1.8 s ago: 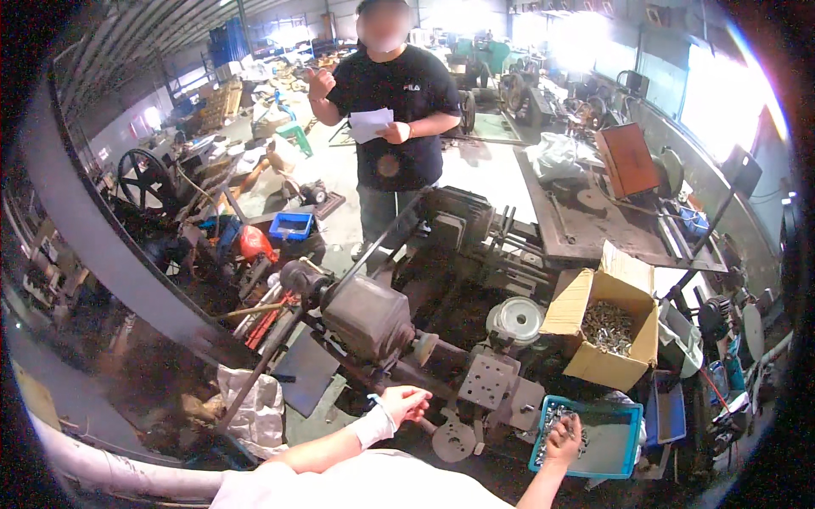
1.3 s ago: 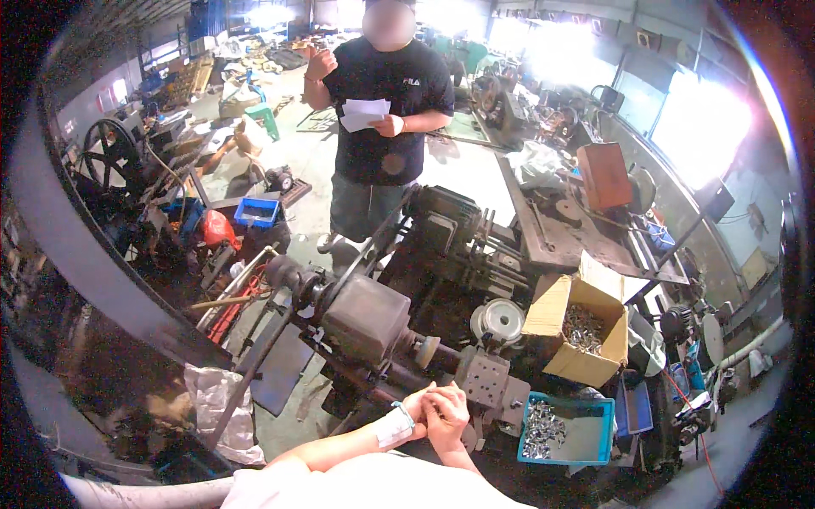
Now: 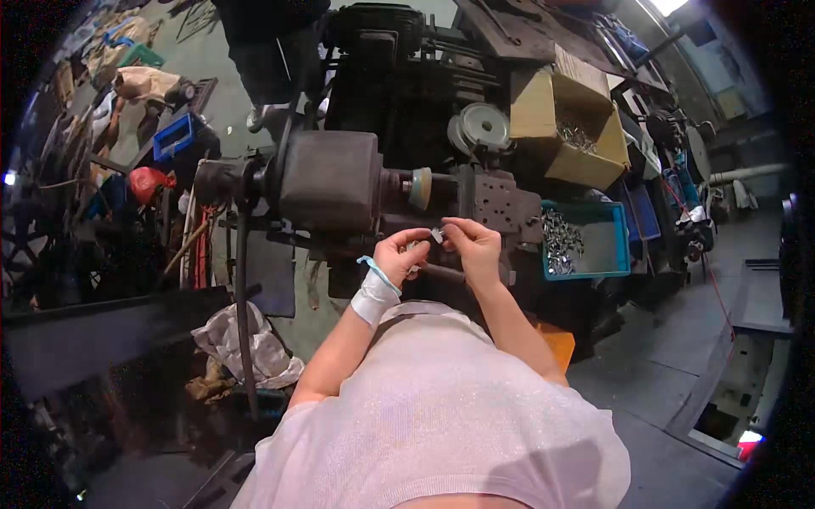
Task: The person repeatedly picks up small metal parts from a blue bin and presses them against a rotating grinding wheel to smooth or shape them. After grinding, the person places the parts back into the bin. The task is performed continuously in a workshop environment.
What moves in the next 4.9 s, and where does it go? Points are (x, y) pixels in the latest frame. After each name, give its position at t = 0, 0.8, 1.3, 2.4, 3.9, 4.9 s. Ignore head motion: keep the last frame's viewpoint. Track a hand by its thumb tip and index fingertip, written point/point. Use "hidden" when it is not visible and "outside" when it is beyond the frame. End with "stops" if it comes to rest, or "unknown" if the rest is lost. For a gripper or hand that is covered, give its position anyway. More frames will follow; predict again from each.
small shiny metal part: (437, 235) (429, 218) (421, 214) (424, 216) hidden hidden
small shiny metal part: hidden hidden hidden hidden (431, 235) (422, 219)
left hand: (428, 242)/(427, 237) (429, 220)/(428, 225) (424, 217)/(423, 222) (424, 220)/(423, 223) (423, 229)/(431, 235) (421, 220)/(422, 222)
right hand: (448, 227)/(445, 222) (434, 208)/(433, 210) (428, 203)/(428, 205) (434, 208)/(431, 207) (436, 228)/(432, 227) (432, 209)/(430, 208)

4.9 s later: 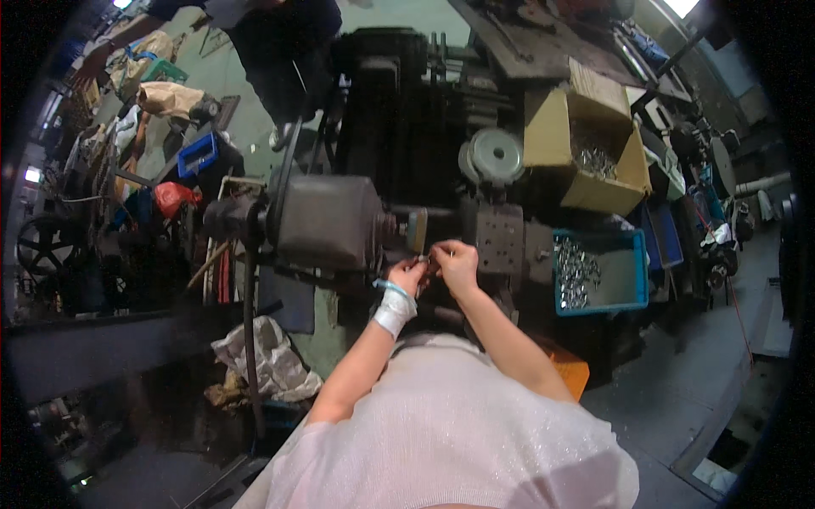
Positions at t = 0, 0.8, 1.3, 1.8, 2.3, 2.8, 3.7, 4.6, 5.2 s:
small shiny metal part: hidden hidden hidden hidden hidden (418, 286) (421, 255) (426, 263) (423, 255)
right hand: (434, 249)/(434, 247) (432, 243)/(431, 242) (435, 253)/(432, 251) (433, 245)/(432, 244) (431, 245)/(428, 242) (423, 298)/(423, 288) (434, 247)/(433, 247) (436, 257)/(431, 253) (433, 245)/(432, 243)

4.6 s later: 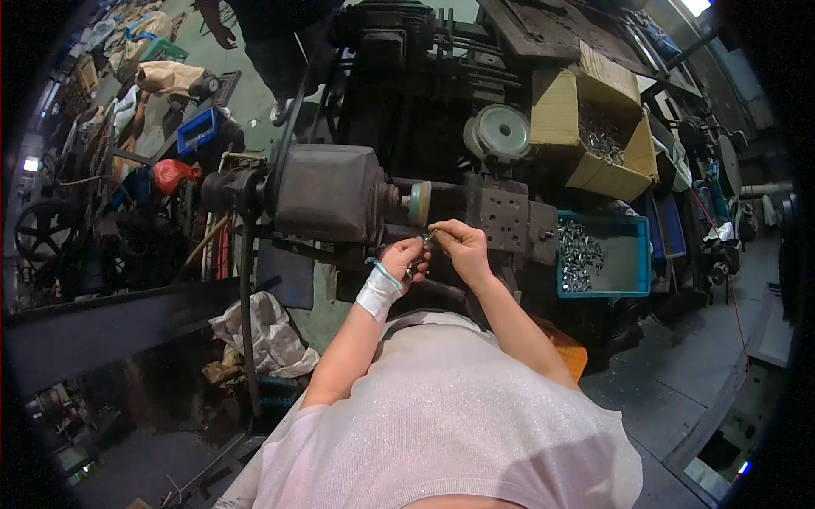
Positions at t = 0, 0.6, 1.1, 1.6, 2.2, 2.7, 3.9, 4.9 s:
small shiny metal part: hidden hidden hidden (419, 260) (426, 249) (427, 239) (429, 236) (427, 229)
right hand: (438, 232)/(433, 227) (435, 220)/(434, 217) (436, 223)/(435, 220) (426, 263)/(424, 256) (437, 250)/(438, 247) (436, 232)/(436, 231) (440, 229)/(437, 225) (434, 222)/(433, 221)

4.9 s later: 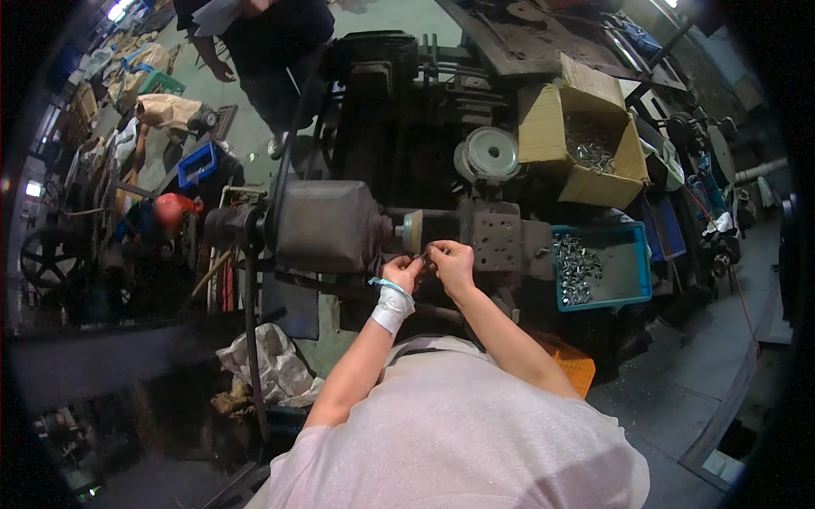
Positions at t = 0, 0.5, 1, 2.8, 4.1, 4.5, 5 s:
handful of small metal parts: (413, 281) (404, 308) (368, 339) (413, 406) (461, 430) (474, 412) (472, 386)
few small metal parts: hidden (505, 255) (602, 274) (510, 368) (451, 369) hidden hidden
left hand: (420, 257)/(419, 267) (413, 282)/(416, 286) (370, 317)/(375, 320) (405, 390)/(412, 391) (451, 426)/(447, 422) (464, 410)/(460, 406) (467, 384)/(465, 378)
right hand: (429, 249)/(428, 248) (502, 239)/(500, 240) (606, 249)/(598, 242) (501, 368)/(483, 363) (438, 369)/(441, 371) (458, 320)/(460, 320) (437, 305)/(437, 298)

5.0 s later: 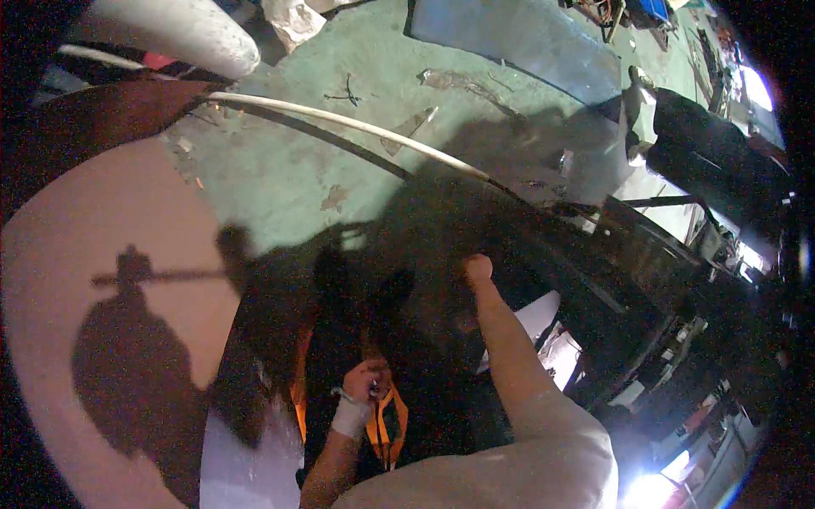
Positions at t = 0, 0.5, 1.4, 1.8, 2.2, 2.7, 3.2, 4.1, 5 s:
handful of small metal parts: (376, 383) (376, 384) (318, 478) outside outside outside (647, 481) (685, 437) (679, 419)
few small metal parts: hidden hidden outside outside (618, 473) hidden hidden hidden hidden
small shiny metal part: hidden hidden hidden hidden hidden hidden (655, 475) (683, 433) (681, 408)
left hand: (378, 375)/(383, 364) (379, 373)/(385, 366) (325, 472)/(339, 461) outside outside/(615, 508) (658, 491)/(655, 481) (662, 468)/(651, 467) (682, 438)/(675, 438) (681, 416)/(676, 418)
right hand: (460, 264)/(468, 261) (452, 227)/(457, 224) outside outside (625, 484)/(620, 471) outside (652, 483)/(654, 480) (682, 439)/(679, 432) (676, 409)/(675, 405)

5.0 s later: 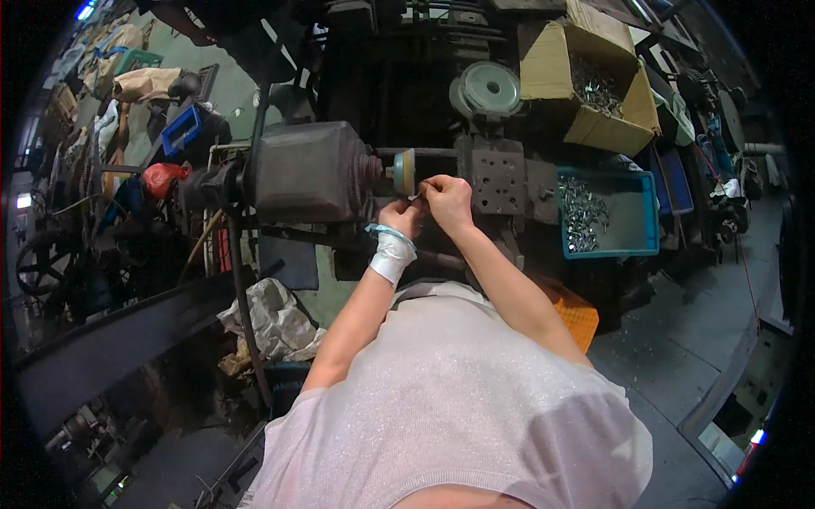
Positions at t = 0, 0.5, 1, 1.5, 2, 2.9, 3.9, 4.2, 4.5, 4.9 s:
handful of small metal parts: (411, 223) (384, 295) (407, 262) (410, 239) (413, 223) (405, 246) (410, 223) (411, 222) (407, 245) (411, 232)
small shiny metal part: (415, 197) (457, 220) (426, 229) (419, 214) (415, 199) hidden hidden hidden hidden hidden
small shiny metal part: hidden hidden hidden hidden hidden (412, 234) (415, 200) (416, 199) (423, 216) (419, 206)
left hand: (419, 198)/(420, 209) (391, 273)/(398, 276) (412, 224)/(424, 239) (421, 216)/(423, 222) (419, 201)/(421, 207) (398, 217)/(408, 206) (417, 202)/(419, 209) (418, 201)/(420, 209) (409, 211)/(422, 222) (421, 210)/(426, 217)
right hand: (426, 184)/(425, 184) (471, 211)/(466, 211) (435, 225)/(430, 220) (428, 205)/(426, 202) (424, 187)/(424, 183) (420, 231)/(422, 235) (423, 187)/(423, 187) (422, 186)/(423, 186) (428, 207)/(422, 204) (428, 195)/(426, 194)

